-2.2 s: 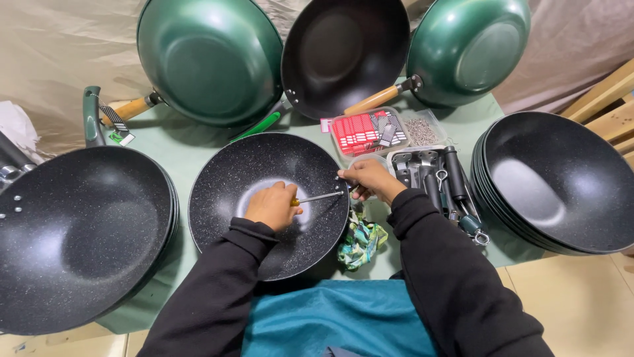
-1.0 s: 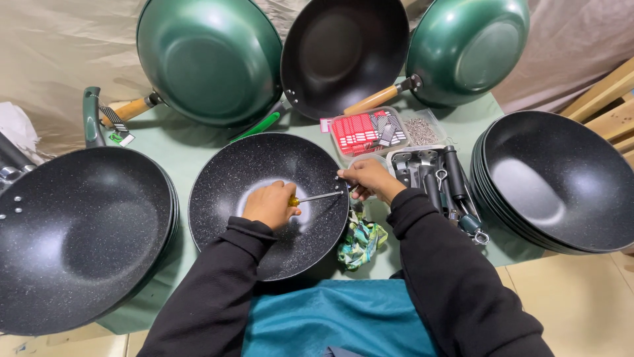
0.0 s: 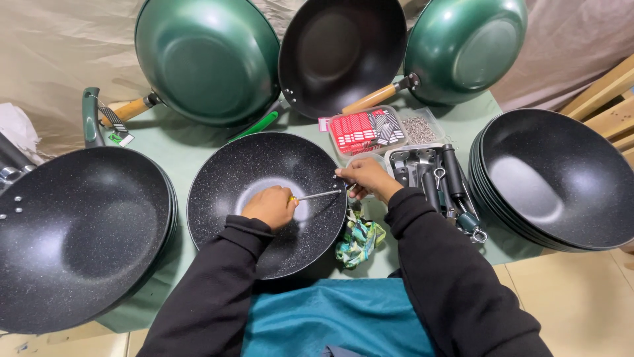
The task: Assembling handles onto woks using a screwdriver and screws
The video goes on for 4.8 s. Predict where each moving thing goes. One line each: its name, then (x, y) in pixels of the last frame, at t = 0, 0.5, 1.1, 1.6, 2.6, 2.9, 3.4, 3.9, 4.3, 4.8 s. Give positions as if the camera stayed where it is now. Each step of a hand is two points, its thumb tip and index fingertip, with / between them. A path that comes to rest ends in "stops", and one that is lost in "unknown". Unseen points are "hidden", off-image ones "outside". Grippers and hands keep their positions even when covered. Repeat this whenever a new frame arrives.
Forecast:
yellow-handled screwdriver: (298, 199) (308, 202) (313, 204) (465, 176) (443, 196) (459, 199) stops
black tubular wok handle: (429, 188) (429, 188) (429, 188) (429, 188) (429, 188) (429, 188) (429, 188) (434, 211) (425, 171) (324, 181)
left hand: (295, 202)/(288, 201) (299, 212)/(290, 201) (286, 212)/(281, 201) (396, 177)/(380, 167) (410, 207)/(405, 198) (406, 201)/(409, 193) (409, 184)/(414, 178) (423, 191)/(420, 188) (427, 193)/(412, 176) (339, 197)/(335, 193)
right hand: (336, 172)/(345, 178) (345, 169)/(348, 169) (381, 162)/(382, 157) (387, 192)/(382, 170) (407, 201)/(421, 199) (421, 173)/(420, 176) (458, 155)/(454, 153) (418, 187)/(427, 177) (418, 158)/(435, 137) (374, 165)/(375, 159)

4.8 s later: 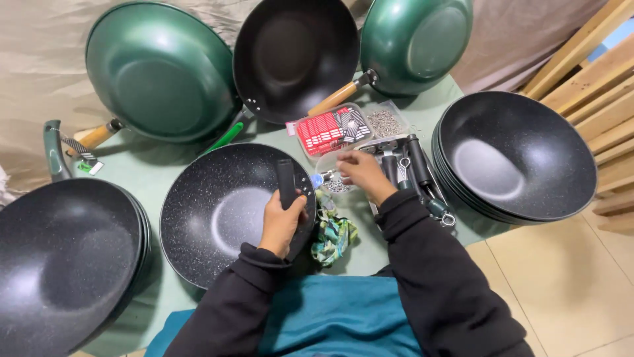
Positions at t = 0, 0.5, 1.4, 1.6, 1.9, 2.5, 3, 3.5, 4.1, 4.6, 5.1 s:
black tubular wok handle: (286, 184) (277, 187) (268, 186) (270, 186) (271, 187) (271, 185) (272, 186) (274, 185) (270, 180) (248, 202) (228, 213)
left hand: (304, 198)/(300, 194) (300, 203)/(296, 197) (295, 204)/(291, 199) (296, 205)/(292, 199) (297, 206)/(292, 200) (297, 204)/(293, 199) (298, 204)/(293, 199) (298, 204)/(295, 198) (295, 192)/(289, 188) (279, 192)/(284, 172) (288, 167)/(280, 154)
right hand: (336, 163)/(338, 157) (321, 181)/(322, 171) (326, 189)/(325, 173) (321, 191)/(321, 175) (318, 191)/(318, 174) (326, 168)/(323, 170) (328, 177)/(328, 169) (325, 179)/(327, 169) (327, 174)/(327, 160) (261, 202)/(263, 171) (262, 191)/(260, 168)

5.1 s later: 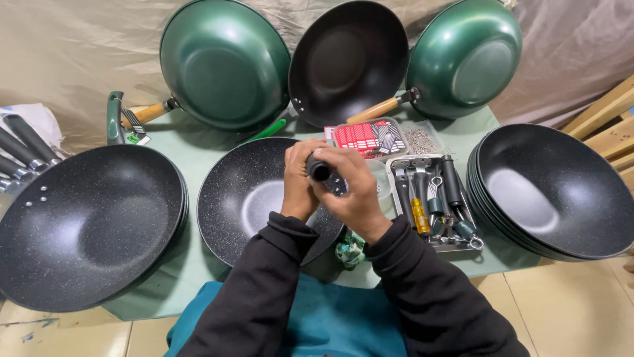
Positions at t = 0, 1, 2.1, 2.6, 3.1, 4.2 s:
black tubular wok handle: (319, 170) (330, 174) (325, 166) (336, 165) (359, 165) (392, 177)
left hand: (331, 163)/(327, 149) (330, 183)/(337, 166) (330, 171)/(324, 152) (310, 166)/(306, 156) (358, 176)/(359, 153) (363, 193)/(361, 181)
right hand: (312, 177)/(316, 155) (315, 176)/(319, 164) (322, 175)/(330, 162) (344, 174)/(349, 152) (368, 177)/(360, 155) (392, 188)/(388, 171)

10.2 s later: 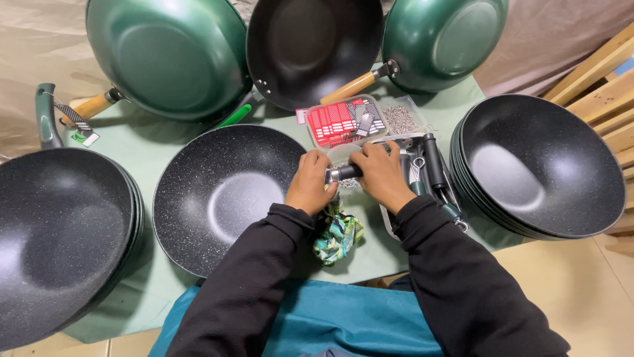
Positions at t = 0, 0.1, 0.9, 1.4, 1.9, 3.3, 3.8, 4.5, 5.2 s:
right hand: (365, 177)/(358, 163) (368, 176)/(362, 161) (366, 176)/(359, 161) (365, 175)/(358, 163) (366, 176)/(360, 162) (361, 177)/(354, 162) (382, 176)/(375, 156) (423, 159)/(417, 151) (408, 185)/(407, 175)

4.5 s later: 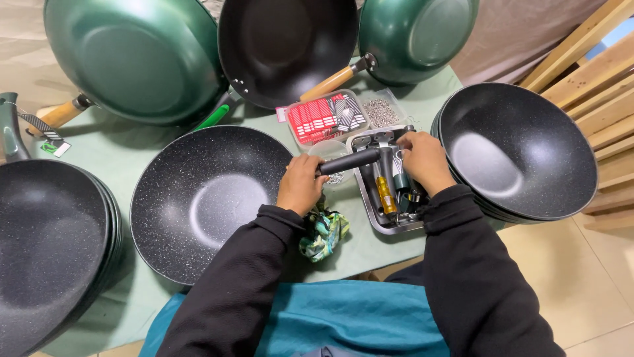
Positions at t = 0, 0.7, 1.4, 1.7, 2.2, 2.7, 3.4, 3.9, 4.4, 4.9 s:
dark green handle end cap: (401, 182) hidden hidden hidden (413, 131) (346, 142) (281, 164) (255, 170) (234, 169) (175, 167)
long metal eye bolt: (400, 164) hidden hidden (398, 153) (423, 112) (369, 111) (299, 139) (290, 170) (279, 178) (268, 156)
left hand: (326, 179)/(321, 164) (327, 178)/(322, 164) (328, 180)/(322, 165) (328, 179)/(321, 162) (327, 169)/(317, 150) (333, 159)/(326, 135) (284, 175)/(283, 158) (259, 173)/(254, 157) (261, 171)/(203, 117) (195, 150)/(198, 134)
right hand: (405, 151)/(399, 144) (392, 178)/(391, 168) (392, 177)/(391, 163) (393, 174)/(392, 166) (409, 141)/(413, 122) (345, 139)/(358, 111) (281, 164)/(333, 107) (307, 174)/(310, 170) (288, 184)/(283, 184) (300, 174)/(294, 174)

